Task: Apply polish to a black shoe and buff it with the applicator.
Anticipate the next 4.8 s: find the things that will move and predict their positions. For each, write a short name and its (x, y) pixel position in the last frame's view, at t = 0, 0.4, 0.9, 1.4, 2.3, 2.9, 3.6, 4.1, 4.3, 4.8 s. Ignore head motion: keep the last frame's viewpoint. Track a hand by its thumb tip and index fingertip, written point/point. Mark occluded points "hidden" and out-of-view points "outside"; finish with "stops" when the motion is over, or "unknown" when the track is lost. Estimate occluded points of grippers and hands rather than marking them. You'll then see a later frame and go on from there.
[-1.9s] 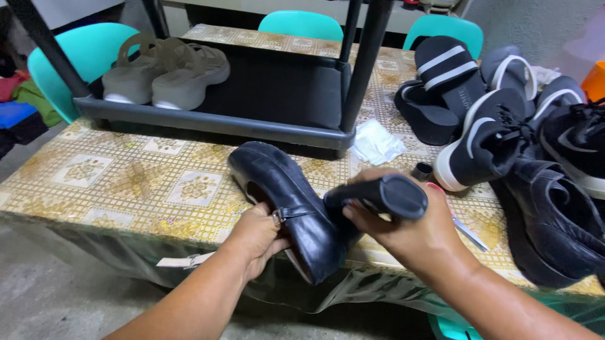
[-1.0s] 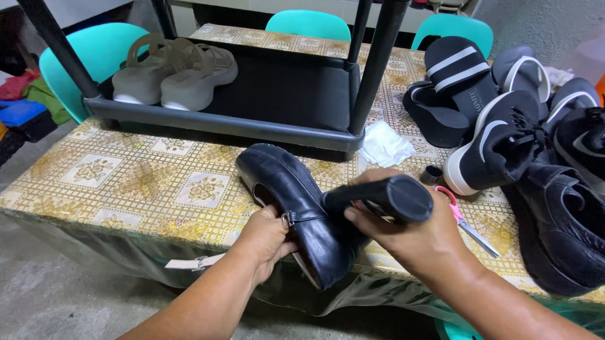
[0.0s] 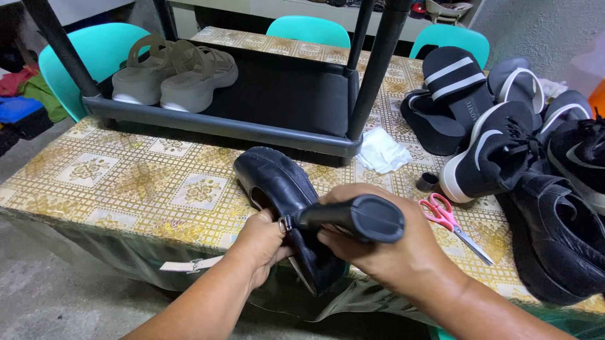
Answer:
black leather shoe with buckle strap: (291, 210) (297, 212) (297, 210) (292, 205) (302, 219) (301, 218) (302, 221) (309, 214) (306, 208) (308, 213)
black shoe polish applicator bottle: (352, 218) (376, 270) (359, 294) (326, 277) (316, 163) (319, 159) (292, 125) (227, 97) (215, 105) (291, 106)
left hand: (302, 219)/(303, 212) (302, 219)/(304, 213) (304, 220)/(302, 216) (303, 220)/(303, 215) (295, 220)/(295, 211) (296, 217)/(295, 212) (297, 218)/(295, 215) (297, 219)/(288, 219) (297, 217)/(291, 215) (299, 218)/(290, 214)
right hand: (326, 239)/(327, 207) (349, 285)/(346, 250) (356, 321)/(331, 263) (317, 302)/(298, 250) (290, 191)/(297, 160) (292, 189)/(298, 161) (273, 155)/(277, 140) (220, 113)/(223, 102) (210, 123)/(212, 114) (278, 130)/(293, 124)

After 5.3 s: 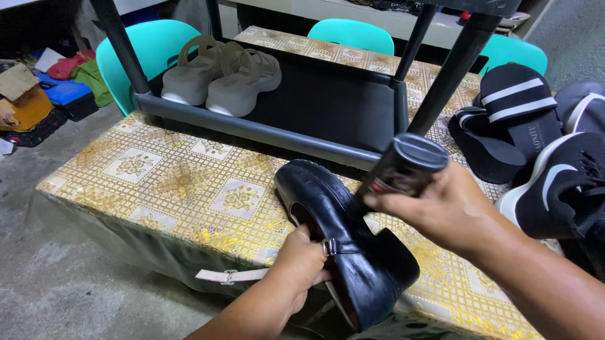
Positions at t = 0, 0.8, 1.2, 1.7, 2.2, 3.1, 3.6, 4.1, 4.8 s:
black leather shoe with buckle strap: (348, 242) (349, 238) (344, 253) (348, 274) (341, 288) (342, 248) (349, 245) (343, 246) (348, 244)
black shoe polish applicator bottle: (397, 176) (336, 142) (354, 204) (258, 211) (279, 231) (374, 210) (414, 205) (429, 234) (442, 204)
left hand: (344, 240)/(332, 233) (340, 241)/(331, 228) (328, 242)/(333, 233) (331, 228)/(333, 223) (325, 232)/(330, 224) (335, 234)/(333, 235) (338, 233)/(333, 232) (339, 235)/(342, 235) (312, 241)/(319, 252)
right hand: (371, 207)/(373, 189) (318, 175)/(317, 158) (346, 238)/(334, 197) (277, 220)/(252, 190) (296, 243)/(271, 196) (349, 241)/(347, 200) (393, 244)/(383, 208) (392, 263)/(391, 236) (404, 226)/(411, 208)

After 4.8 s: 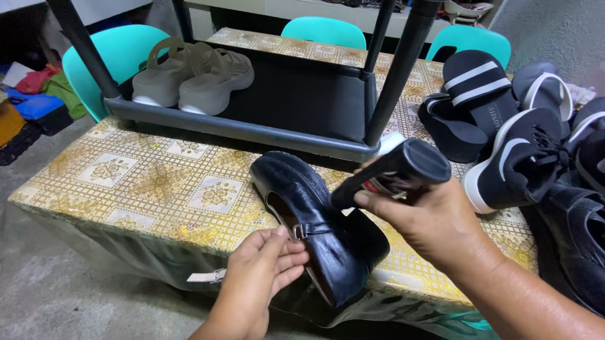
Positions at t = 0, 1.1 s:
black leather shoe with buckle strap: (320, 227) (331, 245)
black shoe polish applicator bottle: (392, 177) (285, 194)
left hand: (284, 227)/(293, 238) (304, 244)/(306, 240)
right hand: (361, 200)/(367, 184) (298, 228)/(284, 204)

